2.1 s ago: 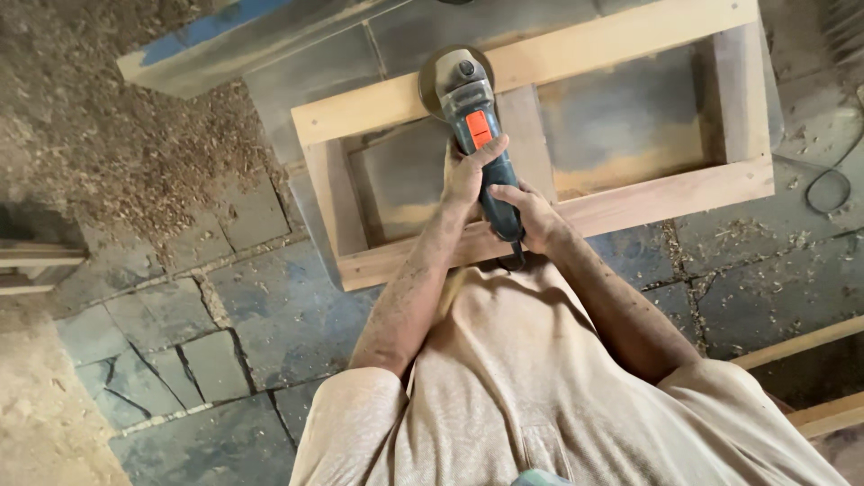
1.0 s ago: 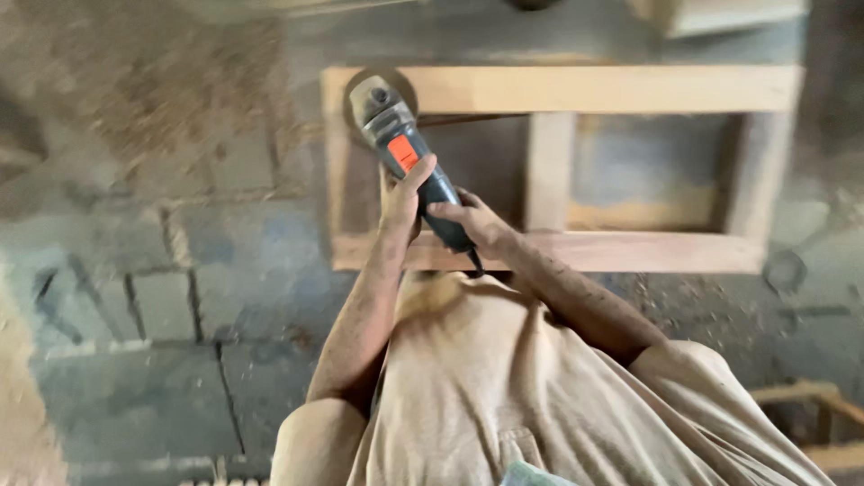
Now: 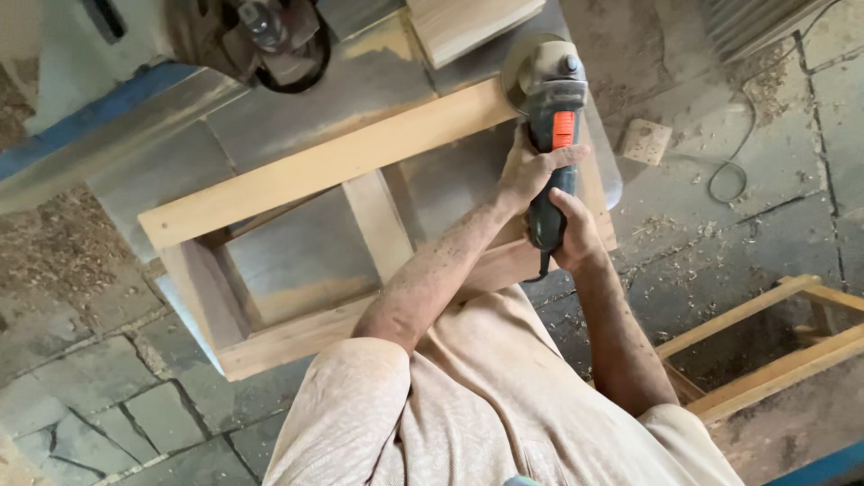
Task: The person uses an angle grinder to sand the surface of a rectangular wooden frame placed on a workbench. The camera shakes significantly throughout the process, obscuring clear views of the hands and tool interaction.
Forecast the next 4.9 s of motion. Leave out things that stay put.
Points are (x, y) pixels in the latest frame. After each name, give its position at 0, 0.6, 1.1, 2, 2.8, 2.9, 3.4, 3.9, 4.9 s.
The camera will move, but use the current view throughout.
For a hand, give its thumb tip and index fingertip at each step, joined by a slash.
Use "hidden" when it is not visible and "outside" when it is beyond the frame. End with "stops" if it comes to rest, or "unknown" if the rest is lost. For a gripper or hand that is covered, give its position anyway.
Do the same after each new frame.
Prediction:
angle grinder with orange switch: (558, 135) (452, 152) (397, 168) (318, 191) (219, 283) (235, 270) (326, 198) (430, 169) (575, 140)
left hand: (581, 150)/(556, 125) (470, 163)/(453, 145) (410, 178)/(404, 160) (328, 197)/(321, 181) (223, 285)/(221, 274) (237, 271)/(234, 262) (335, 200)/(321, 190) (450, 175)/(424, 159) (600, 152)/(566, 121)
right hand: (556, 191)/(535, 197) (468, 205)/(458, 215) (421, 215)/(416, 227) (350, 234)/(353, 239) (266, 309)/(280, 301) (277, 300)/(291, 291) (364, 237)/(372, 234) (460, 215)/(459, 215) (578, 196)/(555, 204)

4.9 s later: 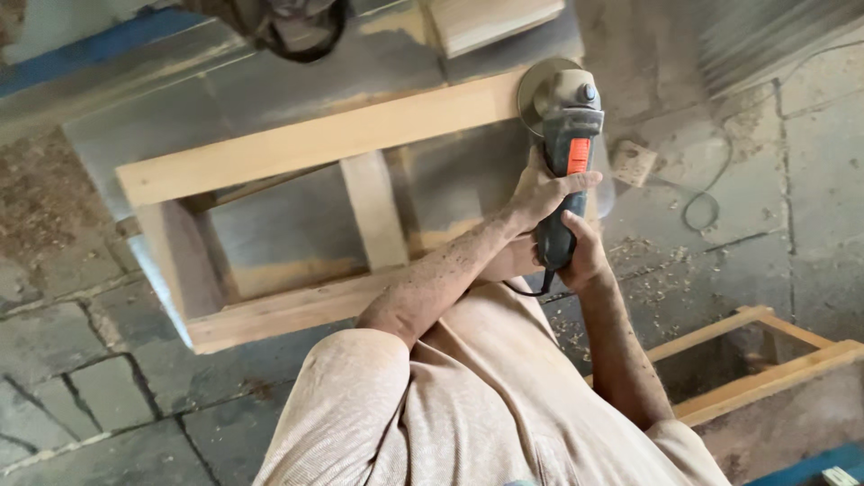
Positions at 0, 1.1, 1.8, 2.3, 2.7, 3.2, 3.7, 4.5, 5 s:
angle grinder with orange switch: (571, 158) (328, 197) (207, 233) (207, 282) (246, 207) (367, 169) (525, 165) (527, 159) (500, 153)
left hand: (596, 173)/(565, 139) (335, 210)/(324, 189) (215, 237)/(206, 225) (209, 281)/(198, 267) (257, 208)/(243, 197) (384, 175)/(359, 155) (549, 183)/(522, 152) (545, 176)/(532, 156) (517, 169)/(505, 147)
right hand: (569, 212)/(545, 217) (357, 245)/(353, 255) (244, 274)/(257, 270) (253, 313)/(263, 306) (275, 241)/(291, 240) (390, 210)/(394, 218) (527, 213)/(513, 218) (515, 205)/(502, 205) (494, 200)/(481, 206)

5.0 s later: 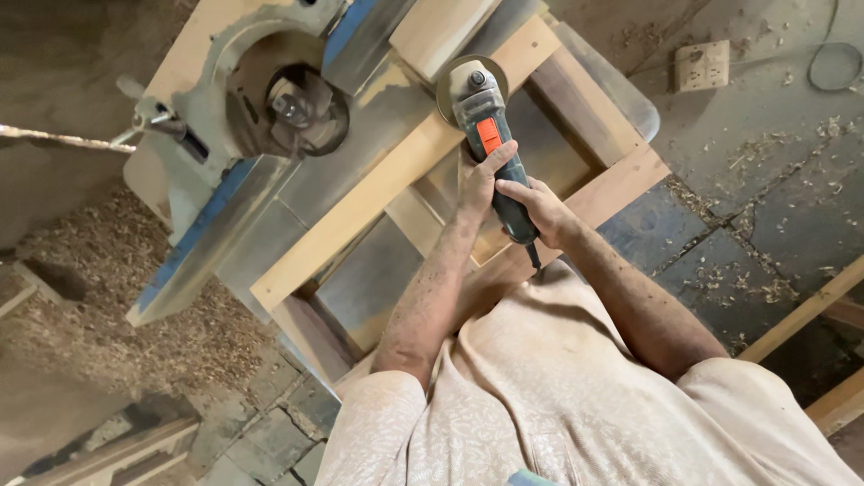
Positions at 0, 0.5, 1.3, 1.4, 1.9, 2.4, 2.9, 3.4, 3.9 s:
angle grinder with orange switch: (490, 139) (468, 147) (414, 176) (405, 180) (377, 206) (310, 296) (340, 260) (376, 210) (426, 164)
left hand: (509, 145)/(495, 132) (487, 148)/(468, 134) (430, 174)/(416, 167) (422, 178)/(409, 172) (390, 204)/(380, 194) (316, 293)/(310, 289) (342, 256)/(332, 257) (371, 212)/(361, 213) (432, 155)/(405, 161)
right hand: (502, 181)/(497, 191) (484, 185)/(481, 194) (434, 209)/(438, 220) (426, 212)/(431, 224) (406, 231)/(413, 246) (345, 311)/(359, 309) (375, 272)/(389, 271) (420, 217)/(431, 224) (473, 175)/(482, 179)

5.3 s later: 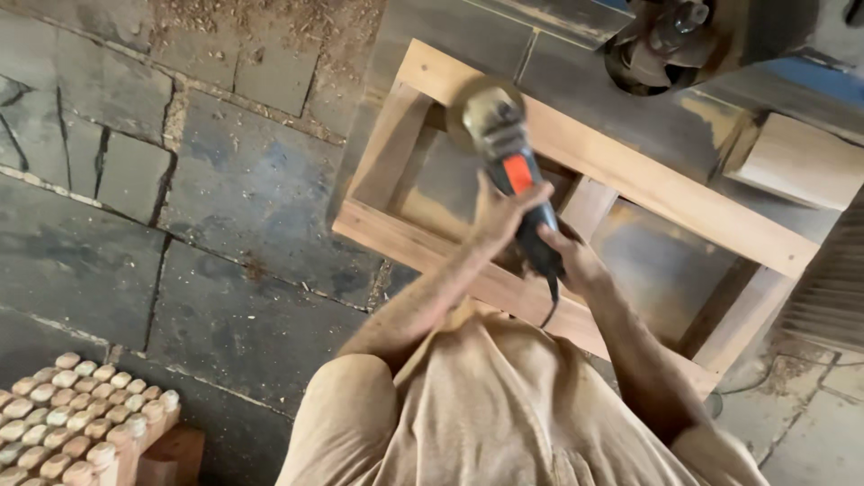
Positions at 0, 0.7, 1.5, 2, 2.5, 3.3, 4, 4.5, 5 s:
angle grinder with orange switch: (516, 175) (591, 183) (732, 258) (774, 303) (778, 302) (704, 246) (716, 261) (685, 220) (644, 201)
left hand: (544, 186)/(518, 163) (626, 194)/(580, 166) (773, 282)/(733, 244) (816, 335)/(773, 288) (800, 335)/(787, 298) (715, 270)/(704, 238) (740, 290)/(722, 253) (713, 249)/(689, 208) (666, 227)/(643, 189)
right hand: (543, 227)/(529, 222) (615, 235)/(595, 236) (738, 314)/(710, 299) (760, 352)/(727, 340) (739, 345)/(724, 328) (685, 299)/(664, 285) (689, 306)/(666, 297) (660, 270)/(629, 271) (628, 254)/(597, 259)

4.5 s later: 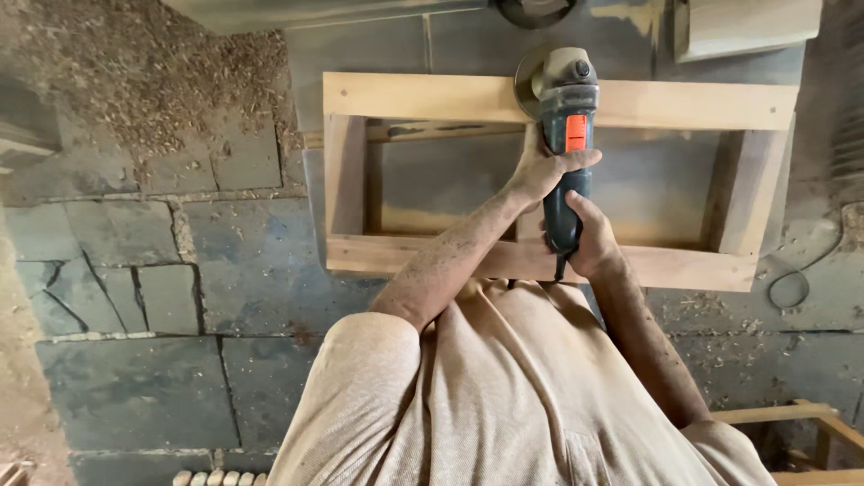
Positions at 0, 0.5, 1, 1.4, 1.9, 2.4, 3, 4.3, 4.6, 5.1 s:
angle grinder with orange switch: (570, 138) (524, 137) (410, 134) (350, 192) (353, 172) (494, 164) (664, 171) (544, 144) (607, 153) (705, 167)
left hand: (592, 154)/(568, 124) (543, 152)/(522, 127) (429, 142)/(409, 124) (366, 196)/(349, 178) (369, 173)/(351, 158) (517, 175)/(487, 156) (694, 194)/(656, 157) (573, 151)/(546, 124) (642, 166)/(609, 134) (742, 188)/(700, 151)
right hand: (574, 193)/(552, 205) (535, 191)/(516, 207) (434, 182)/(431, 195) (383, 234)/(388, 233) (388, 209)/(393, 205) (523, 213)/(515, 213) (672, 230)/(638, 235) (564, 197)/(547, 206) (615, 208)/(595, 213) (704, 220)/(670, 221)

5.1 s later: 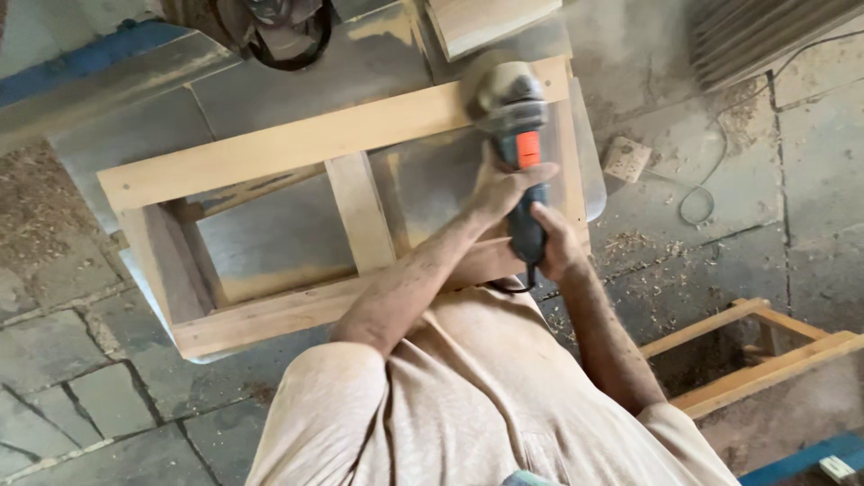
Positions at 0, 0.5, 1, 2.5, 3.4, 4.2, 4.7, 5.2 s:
angle grinder with orange switch: (522, 154) (516, 150) (428, 159) (197, 241) (221, 317) (216, 318) (210, 275) (232, 282)
left hand: (549, 169)/(515, 140) (540, 166)/(511, 134) (445, 173)/(431, 147) (197, 245)/(196, 234) (219, 317)/(211, 306) (212, 321)/(198, 315) (200, 282)/(197, 271) (221, 290)/(211, 278)
right hand: (538, 201)/(517, 206) (526, 198)/(501, 207) (451, 205)/(434, 219) (246, 262)/(260, 268) (266, 333)/(272, 321) (269, 327)/(280, 320) (265, 285)/(280, 284) (284, 292)/(295, 292)

